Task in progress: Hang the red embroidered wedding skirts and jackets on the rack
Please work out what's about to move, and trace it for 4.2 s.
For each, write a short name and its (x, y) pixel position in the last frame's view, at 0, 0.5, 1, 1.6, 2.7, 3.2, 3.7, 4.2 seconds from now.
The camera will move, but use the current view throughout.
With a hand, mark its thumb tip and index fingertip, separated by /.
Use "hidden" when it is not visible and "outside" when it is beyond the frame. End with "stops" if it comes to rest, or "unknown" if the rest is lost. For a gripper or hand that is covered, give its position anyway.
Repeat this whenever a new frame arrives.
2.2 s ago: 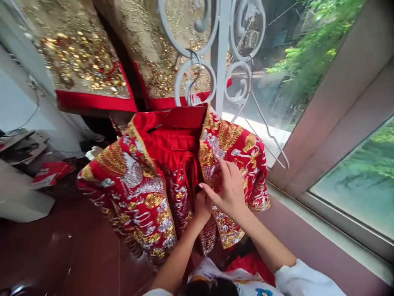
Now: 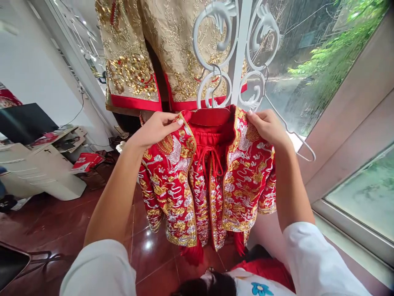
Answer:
red embroidered jacket: (203, 177) (201, 179) (201, 181) (201, 177) (197, 171) (206, 174) (208, 169) (201, 164)
left hand: (188, 120)/(180, 130) (193, 127)/(183, 130) (188, 115)/(186, 121) (190, 115)/(183, 112) (183, 206)/(176, 207) (165, 209)/(170, 203) (205, 195)/(207, 194) (207, 208)/(209, 206)
right hand: (245, 109)/(259, 123) (223, 119)/(239, 119) (233, 101)/(242, 114) (228, 126)/(236, 126) (232, 192)/(235, 200) (208, 200)/(216, 203) (211, 190)/(219, 195) (204, 185)/(207, 188)

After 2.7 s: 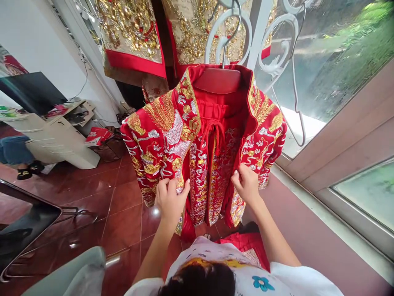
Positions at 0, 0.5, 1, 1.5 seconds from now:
red embroidered jacket: (200, 148) (209, 152) (211, 148) (204, 143)
left hand: (184, 181)/(177, 181) (166, 182)/(172, 177) (206, 174)/(209, 173) (207, 185)/(209, 184)
right hand: (234, 171)/(237, 179) (209, 177)/(217, 181) (213, 167)/(221, 173) (206, 163)/(208, 166)

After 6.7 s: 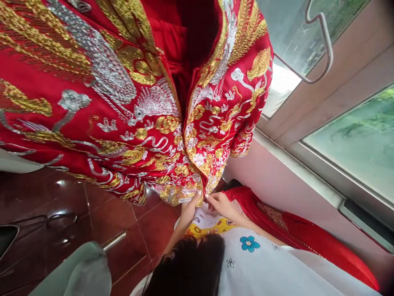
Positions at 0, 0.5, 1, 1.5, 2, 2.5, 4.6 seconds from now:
red embroidered jacket: (166, 115) (172, 116) (171, 114) (173, 118) (171, 132) (177, 134) (177, 134)
left hand: (201, 192)/(197, 187) (201, 193)/(200, 188) (197, 194)/(197, 191) (196, 189)/(192, 183) (194, 189)/(195, 183) (185, 207)/(189, 202) unknown
right hand: (204, 195)/(208, 208) (205, 196)/(208, 201) (201, 185)/(203, 191) (190, 160)/(190, 169) (174, 65)/(178, 91) outside unknown

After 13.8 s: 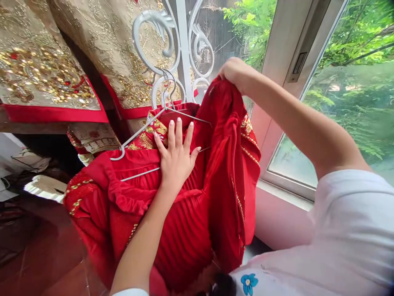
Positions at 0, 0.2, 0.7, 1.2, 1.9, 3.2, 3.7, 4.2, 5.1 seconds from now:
red pleated skirt: (179, 210) (169, 207) (167, 213) (181, 211) (176, 213) (171, 216) (168, 221) (171, 221) (181, 227)
left hand: (197, 148)/(193, 123) (193, 149)/(195, 128) (210, 150)/(203, 152) (200, 107)/(198, 118) (206, 119)/(207, 124) (215, 125)/(210, 126) (219, 133)/(211, 127) (221, 145)/(208, 150) (109, 168)/(98, 152)

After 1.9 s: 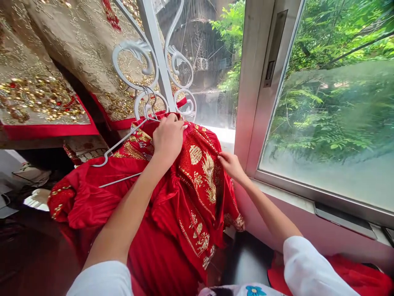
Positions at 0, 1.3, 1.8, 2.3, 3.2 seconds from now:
red pleated skirt: (160, 214) (157, 218) (153, 222) (158, 223) (161, 225)
left hand: (184, 126)/(186, 131) (194, 131)/(190, 132) (197, 138)/(191, 133) (200, 148)/(191, 154) (92, 176)/(83, 162)
right hand: (216, 157)/(214, 162) (217, 143)/(214, 145) (217, 148)/(216, 149) (210, 140)/(214, 142) (186, 131)/(189, 133)

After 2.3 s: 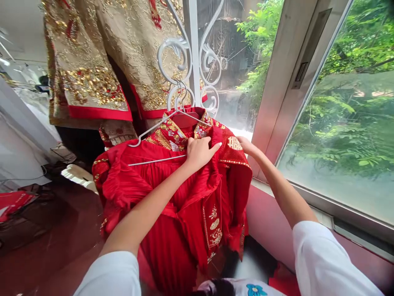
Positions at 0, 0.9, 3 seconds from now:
white wire hanger: (172, 140) (174, 138) (181, 135)
red pleated skirt: (175, 206) (182, 205) (198, 202)
left hand: (222, 143)/(211, 148) (134, 152)/(127, 140) (81, 181)/(86, 175)
right hand: (229, 137)/(233, 140) (211, 124)/(212, 127) (146, 141)/(126, 138)

